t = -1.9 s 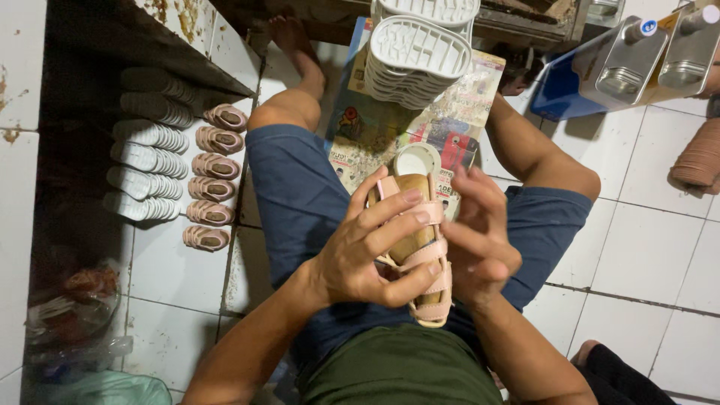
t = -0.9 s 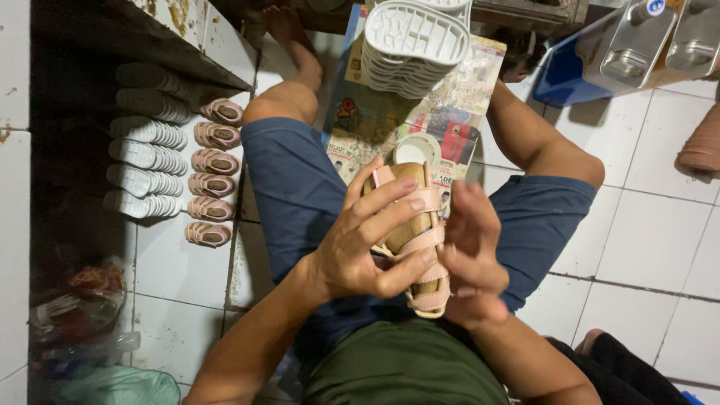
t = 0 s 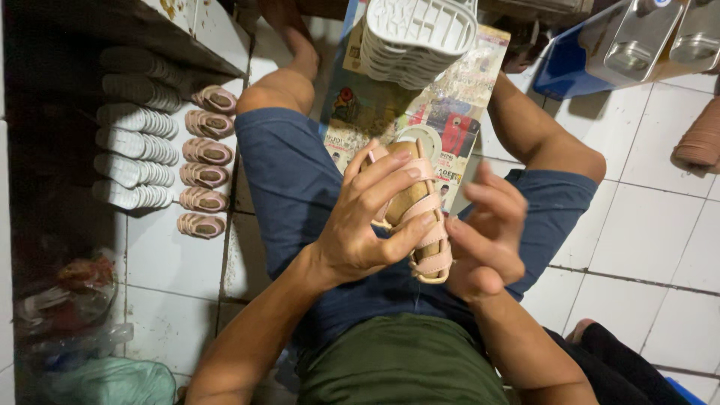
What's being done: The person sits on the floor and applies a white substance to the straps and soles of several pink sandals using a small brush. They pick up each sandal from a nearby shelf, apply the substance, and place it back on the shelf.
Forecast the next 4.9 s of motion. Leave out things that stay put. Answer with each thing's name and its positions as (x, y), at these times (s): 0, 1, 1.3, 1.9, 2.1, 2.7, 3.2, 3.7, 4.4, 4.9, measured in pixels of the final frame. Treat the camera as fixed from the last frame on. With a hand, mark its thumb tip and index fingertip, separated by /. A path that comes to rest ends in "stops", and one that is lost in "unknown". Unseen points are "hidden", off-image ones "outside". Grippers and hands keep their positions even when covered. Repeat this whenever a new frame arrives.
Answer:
pink strappy sandal: (416, 211) (412, 212) (429, 226) (436, 231) (437, 230) (437, 232) (435, 246) (440, 242) (428, 224) (424, 223)
left hand: (424, 225)/(426, 223) (409, 221)/(410, 194) (427, 226)/(432, 195) (432, 250)/(440, 190) (437, 264)/(442, 185) (444, 282)/(443, 195) (445, 267)/(450, 223) (445, 234)/(455, 217) (425, 201)/(438, 202) (421, 195)/(436, 200)
right hand: (497, 298)/(443, 226) (502, 250)/(450, 209) (482, 262)/(442, 215) (504, 289)/(462, 226) (503, 293)/(462, 224) (502, 279)/(463, 214) (505, 278)/(460, 213) (519, 273)/(464, 215) (490, 300)/(451, 239) (499, 323)/(460, 247)

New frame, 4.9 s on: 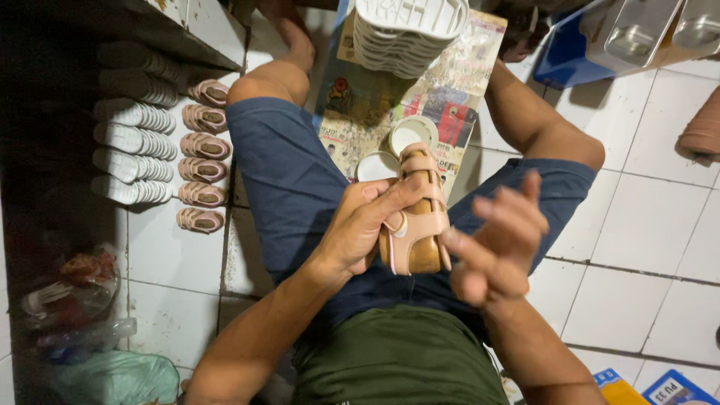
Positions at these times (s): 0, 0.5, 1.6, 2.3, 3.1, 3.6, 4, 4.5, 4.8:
pink strappy sandal: (417, 211) (424, 224) (393, 203) (413, 203) (422, 212) (429, 225) (432, 235) (439, 239) (452, 235)
left hand: (413, 182)/(430, 188) (418, 189)/(441, 194) (391, 195)/(402, 175) (408, 199)/(407, 143) (428, 209)/(420, 144) (437, 230)/(420, 152) (447, 251)/(432, 159) (456, 275)/(444, 165) (461, 290)/(455, 173)
right hand: (491, 309)/(453, 234) (481, 320)/(439, 251) (431, 191)/(425, 165) (483, 261)/(436, 208) (508, 307)/(446, 241) (500, 294)/(457, 225) (510, 293)/(465, 220) (524, 297)/(479, 220) (525, 298)/(488, 225)

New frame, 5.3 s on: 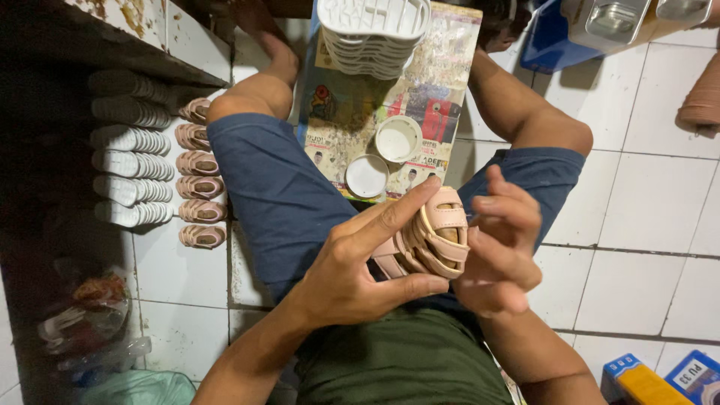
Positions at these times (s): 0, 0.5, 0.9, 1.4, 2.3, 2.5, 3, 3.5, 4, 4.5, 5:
pink strappy sandal: (431, 234) (438, 241) (444, 246) (391, 232) (359, 232) (363, 244) (376, 242) (375, 247) (386, 238) (370, 194) (356, 207)
left hand: (439, 287)/(432, 180) (425, 276)/(444, 214) (429, 255)/(452, 227) (347, 175)/(407, 179) (311, 179)/(383, 180) (314, 194)/(387, 193) (328, 199)/(382, 215) (338, 200)/(389, 216) (348, 173)/(399, 184) (326, 152)/(377, 155) (320, 167)/(367, 170)
right hand: (525, 308)/(470, 230) (533, 302)/(469, 240) (533, 311)/(474, 242) (468, 269)/(417, 226) (456, 285)/(414, 221) (464, 243)/(426, 188) (406, 303)/(381, 237) (444, 296)/(396, 237) (432, 249)/(392, 188) (395, 287)/(370, 209) (387, 306)/(359, 241)

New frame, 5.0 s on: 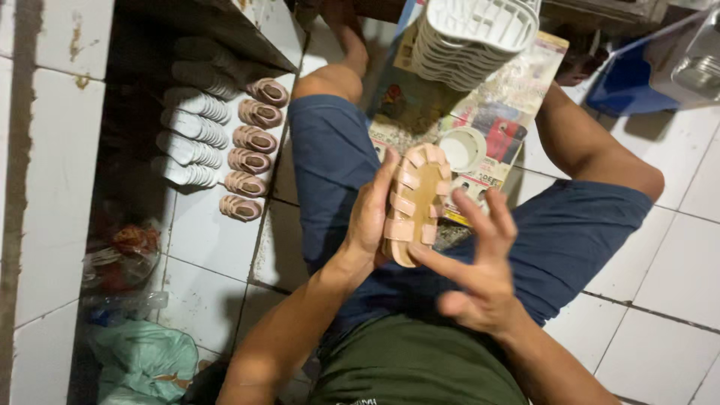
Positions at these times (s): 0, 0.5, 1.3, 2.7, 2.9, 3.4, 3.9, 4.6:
pink strappy sandal: (416, 204) (415, 204) (99, 71) outside hidden hidden hidden hidden
pink strappy sandal: (240, 208) (240, 208) (240, 208) hidden hidden hidden (238, 204) (291, 162)
left hand: (391, 157)/(433, 170) (371, 151)/(421, 155) (121, 229)/(119, 212) unknown
right hand: (443, 302)/(419, 235) (443, 248)/(417, 183) (171, 139)/outside outside outside (500, 96)/(503, 80) (461, 180)/(470, 147) (464, 168)/(477, 168)

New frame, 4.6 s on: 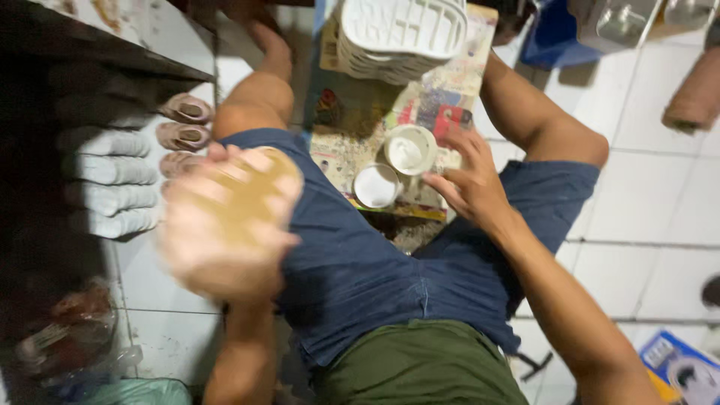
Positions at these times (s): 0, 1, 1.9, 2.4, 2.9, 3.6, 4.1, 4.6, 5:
pink strappy sandal: (231, 223) (443, 321) (442, 316) (445, 315) (437, 296) (441, 291) (438, 269) (441, 265) (397, 244)
left hand: (275, 229)/(206, 182) (454, 342)/(478, 381) (449, 328)/(465, 366) (453, 325)/(467, 362) (444, 300)/(456, 332) (450, 298)/(456, 314) (443, 269)/(448, 273) (451, 263)/(454, 261) (414, 256)/(386, 229)
right hand: (419, 177)/(431, 173) (550, 322)/(486, 279) (533, 318)/(460, 244) (538, 362)/(469, 312) (523, 366)/(463, 291) (541, 355)/(472, 305) (509, 339)/(462, 268) (534, 349)/(465, 277) (397, 187)/(403, 148)

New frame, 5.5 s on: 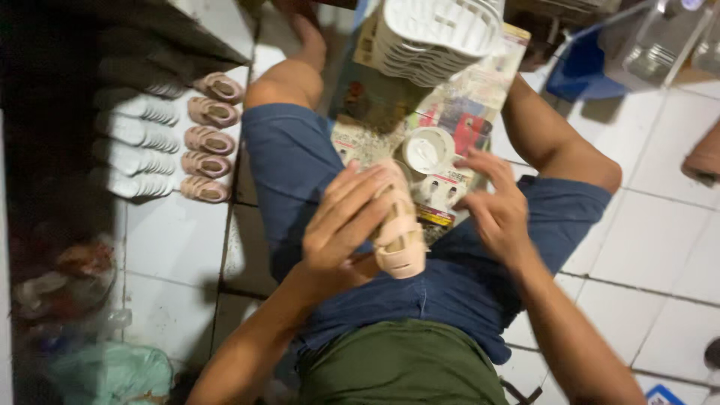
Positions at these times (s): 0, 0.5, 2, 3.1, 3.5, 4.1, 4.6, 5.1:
pink strappy sandal: (395, 220) (447, 242) (447, 258) (448, 252) (447, 241) (438, 231) (440, 244) (437, 242)
left hand: (402, 242)/(386, 199) (443, 251)/(450, 207) (457, 298)/(463, 221) (458, 246)/(464, 230) (450, 225)/(459, 214) (437, 210)/(447, 212) (437, 207)/(458, 219) (428, 206)/(456, 206)
right hand: (446, 193)/(442, 186) (499, 265)/(460, 213) (518, 309)/(487, 245) (534, 334)/(478, 267) (515, 318)/(466, 250) (526, 350)/(482, 268) (508, 332)/(455, 265) (476, 355)/(455, 284)

